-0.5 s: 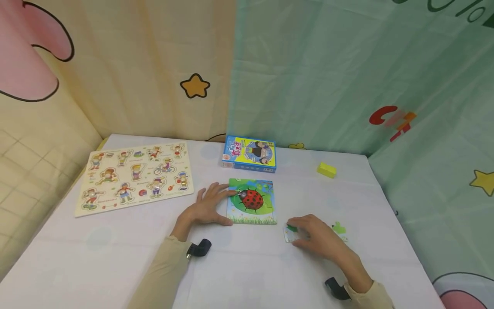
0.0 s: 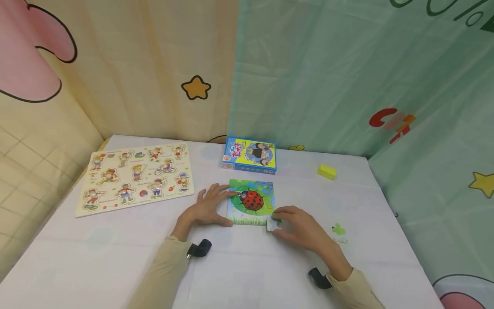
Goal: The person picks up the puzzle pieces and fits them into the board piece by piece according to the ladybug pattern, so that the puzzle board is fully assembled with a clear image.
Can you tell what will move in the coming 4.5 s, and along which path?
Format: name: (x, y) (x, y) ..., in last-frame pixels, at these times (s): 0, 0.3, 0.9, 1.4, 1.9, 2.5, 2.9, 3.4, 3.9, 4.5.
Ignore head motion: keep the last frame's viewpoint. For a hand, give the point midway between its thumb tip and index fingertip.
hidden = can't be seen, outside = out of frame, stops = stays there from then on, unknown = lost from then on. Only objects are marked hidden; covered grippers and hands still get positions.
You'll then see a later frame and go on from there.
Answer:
puzzle corner piece with dark green leaf: (274, 224) (248, 217) (237, 216) stops
puzzle piece with black ladybug legs: (319, 236) (319, 236) (319, 236) (319, 236) (319, 236) (319, 236) (318, 237) (319, 238) (302, 227) (259, 214)
right hand: (272, 228) (247, 221) (236, 216) (235, 218) (268, 224) (303, 238) (314, 238) (314, 241) (300, 229) (258, 218)

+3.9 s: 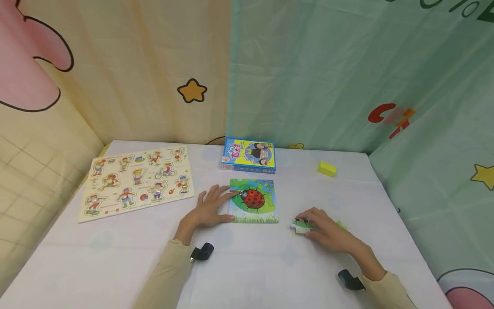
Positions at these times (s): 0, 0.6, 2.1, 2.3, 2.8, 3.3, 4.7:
puzzle piece with black ladybug legs: (302, 226) (258, 214) (253, 215) stops
puzzle corner piece with light green leaf: (342, 226) (342, 226) (342, 226) (342, 226) (342, 226) (340, 228) (328, 223)
right hand: (300, 228) (258, 218) (249, 218) (250, 219) (276, 219) (328, 227) (326, 225)

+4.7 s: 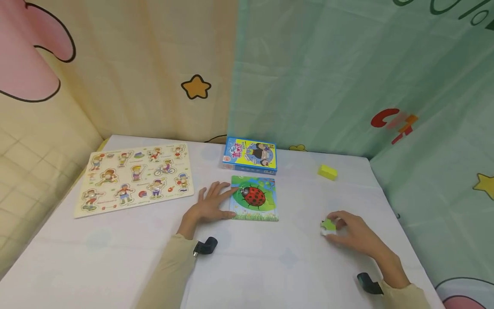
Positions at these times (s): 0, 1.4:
puzzle corner piece with light green leaf: (329, 227) (267, 213)
right hand: (326, 228) (263, 213)

